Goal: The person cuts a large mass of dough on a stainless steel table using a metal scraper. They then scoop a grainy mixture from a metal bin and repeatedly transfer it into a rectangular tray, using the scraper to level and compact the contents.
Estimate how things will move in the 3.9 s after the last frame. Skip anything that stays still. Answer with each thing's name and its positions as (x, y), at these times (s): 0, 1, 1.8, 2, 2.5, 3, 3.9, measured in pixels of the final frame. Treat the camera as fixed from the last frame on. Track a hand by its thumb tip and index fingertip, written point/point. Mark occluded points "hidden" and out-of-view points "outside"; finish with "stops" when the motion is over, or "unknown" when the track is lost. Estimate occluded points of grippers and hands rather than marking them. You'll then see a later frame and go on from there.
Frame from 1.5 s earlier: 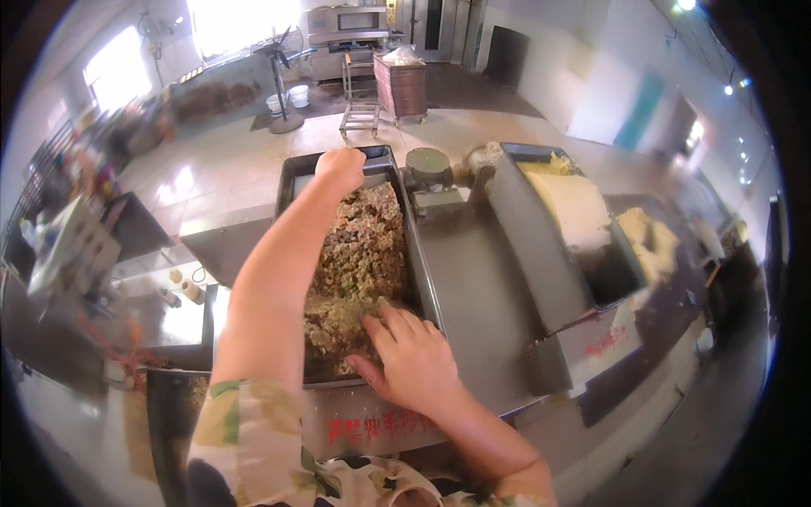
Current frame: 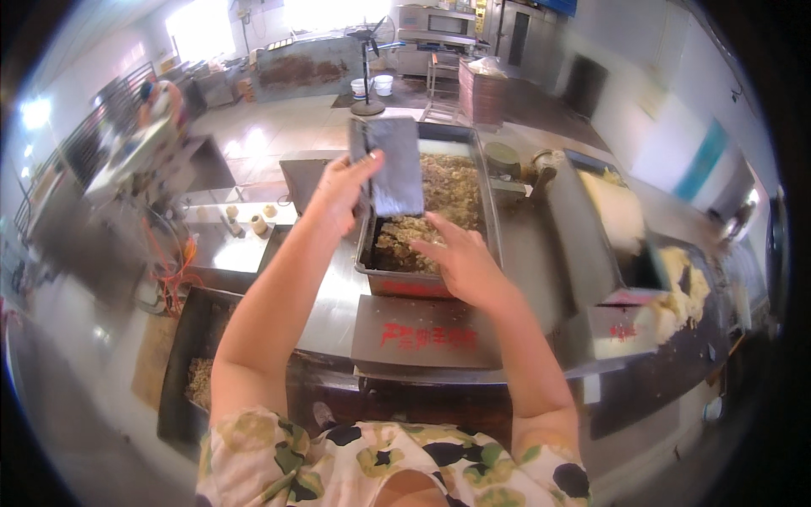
metal dough scraper: (389, 165) (343, 166) (322, 216) (335, 218) (350, 259) (291, 282) (329, 294)
left hand: (381, 154)/(378, 162) (342, 165)/(339, 165) (312, 220)/(314, 216) (321, 218)/(325, 214) (339, 258)/(342, 253) (286, 286)/(284, 279) (326, 292)/(325, 289)
right hand: (446, 257)/(422, 235) (432, 259)/(441, 259) (425, 246)/(432, 245) (426, 243)/(431, 242) (426, 239)/(430, 238) (428, 244)/(431, 243) (428, 248)/(433, 247)

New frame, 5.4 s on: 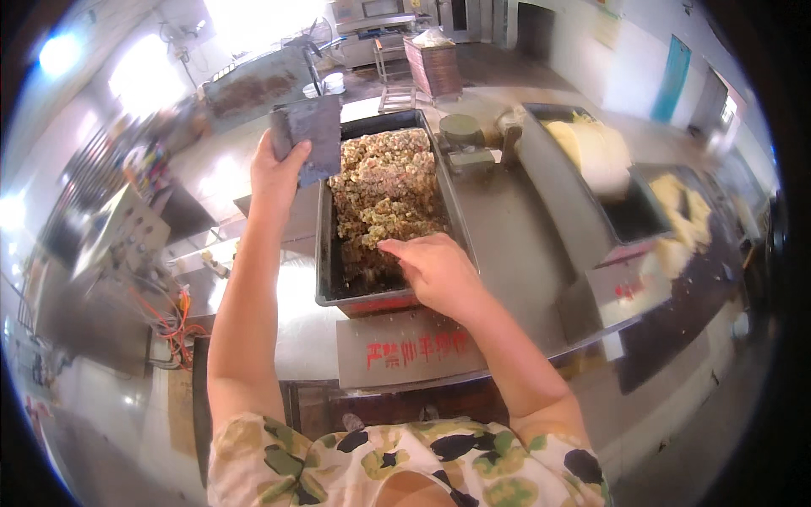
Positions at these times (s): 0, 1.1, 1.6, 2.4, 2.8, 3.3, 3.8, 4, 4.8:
metal dough scraper: (309, 138) (375, 147) (402, 241) (406, 116) (410, 145) (408, 231) (372, 227) (378, 241) (253, 258)
left hand: (308, 143)/(296, 131) (358, 159)/(362, 153) (378, 237)/(384, 230) (389, 127)/(390, 124) (388, 156)/(394, 152) (383, 247)/(387, 239) (366, 226)/(364, 211) (371, 230)/(371, 218) (246, 259)/(245, 251)
right hand: (402, 264)/(394, 257) (391, 259)/(408, 261) (403, 263)/(416, 262) (400, 259)/(413, 260) (398, 261)/(413, 262) (432, 250)/(437, 257) (432, 242)/(427, 222) (420, 246)/(410, 219) (401, 267)/(401, 263)

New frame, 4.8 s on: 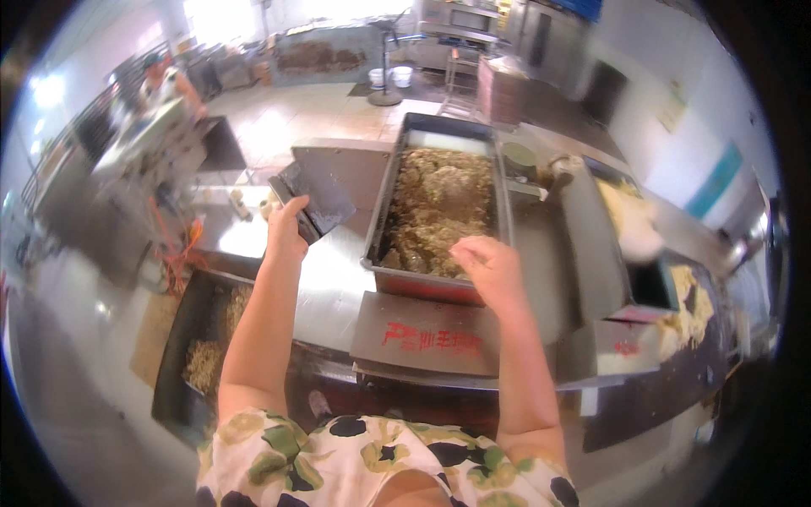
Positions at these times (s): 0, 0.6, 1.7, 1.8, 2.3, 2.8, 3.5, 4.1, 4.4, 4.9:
metal dough scraper: (314, 199) (346, 285) (372, 286) hidden hidden hidden hidden hidden hidden hidden
left hand: (306, 198)/(306, 191) (338, 291)/(333, 273) (409, 205)/(413, 206) (428, 214)/(435, 195) (446, 237)/(457, 221) (444, 235)/(457, 227) (451, 234)/(458, 228) (450, 240)/(457, 236) (455, 245)/(459, 242) (457, 244)/(460, 241)
right hand: (460, 251)/(459, 248) (448, 257)/(454, 257) (460, 240)/(463, 236) (467, 243)/(464, 228) (500, 241)/(502, 208) (544, 286)/(570, 290) (532, 215)/(543, 205) (477, 276)/(481, 257) (493, 326)/(501, 303) (538, 276)/(560, 271)

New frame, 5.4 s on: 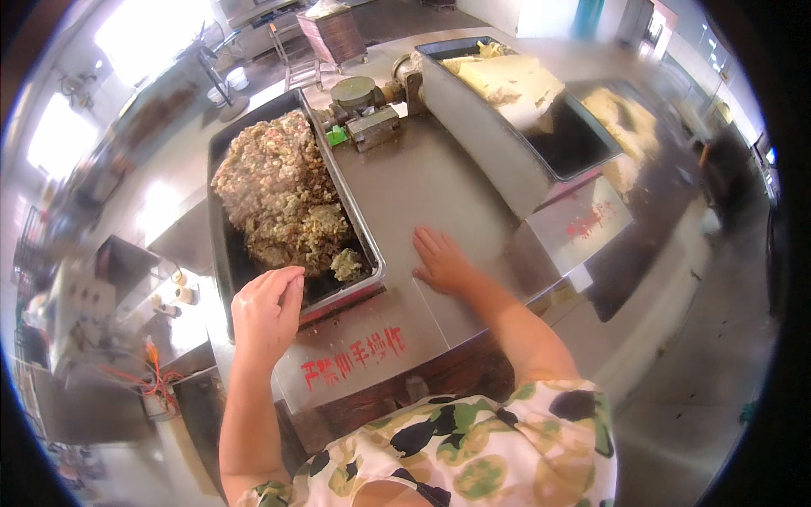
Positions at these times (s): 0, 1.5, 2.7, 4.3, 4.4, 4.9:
metal dough scraper: hidden hidden hidden (169, 240) (156, 177) (225, 111)
left hand: (298, 279)/(299, 274) (291, 284)/(291, 278) (292, 291)/(291, 285) (162, 267)/(162, 253) (153, 187)/(149, 183) (223, 132)/(225, 127)
right hand: (417, 269)/(420, 236) (332, 230)/(313, 203) (444, 236)/(446, 232) (304, 273)/(322, 267) (308, 274)/(321, 269) (299, 266)/(312, 264)

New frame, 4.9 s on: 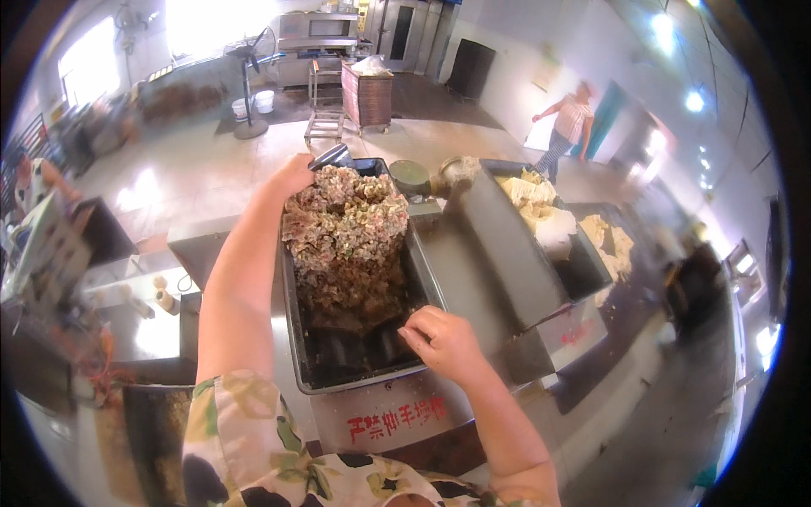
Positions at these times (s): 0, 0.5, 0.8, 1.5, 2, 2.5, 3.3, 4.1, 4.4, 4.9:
metal dough scraper: (331, 158) (356, 236) (374, 329) (380, 196) (392, 313) (389, 310) (347, 288) (348, 283) (353, 280) (405, 324)
left hand: (312, 174)/(314, 171) (326, 260)/(330, 250) (343, 319)/(348, 312) (352, 207)/(355, 201) (356, 312)/(363, 301) (382, 330)/(376, 311) (331, 293)/(337, 281) (325, 284)/(337, 274) (322, 283)/(335, 276) (386, 322)/(385, 311)
right hand: (405, 330)/(415, 331) (413, 329)/(421, 330) (419, 331)/(426, 332) (419, 327)/(425, 326) (423, 331)/(428, 328) (425, 291)/(415, 285) (381, 336)/(373, 330) (358, 368)/(342, 342) (390, 326)/(384, 310) (393, 350)/(390, 309)

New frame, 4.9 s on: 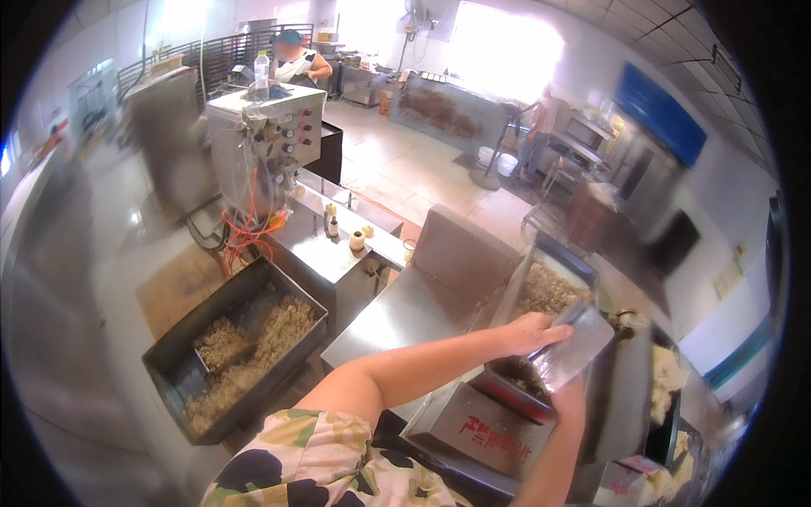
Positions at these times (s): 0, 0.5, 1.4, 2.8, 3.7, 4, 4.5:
metal dough scraper: (572, 346) (568, 315) (488, 290) (187, 402) (202, 395) (199, 403) (203, 392)
left hand: (572, 331)/(560, 338) (559, 299)/(550, 311) (467, 285)/(488, 288) (179, 403)/(183, 408) (196, 396)/(195, 401) (197, 401)/(198, 404) (199, 394)/(200, 393)
right hand: (547, 364)/(558, 343) (532, 370)/(532, 355) (531, 374)/(536, 373) (524, 346)/(535, 355) (545, 338)/(547, 351) (533, 329)/(538, 340) (529, 331)/(539, 326)

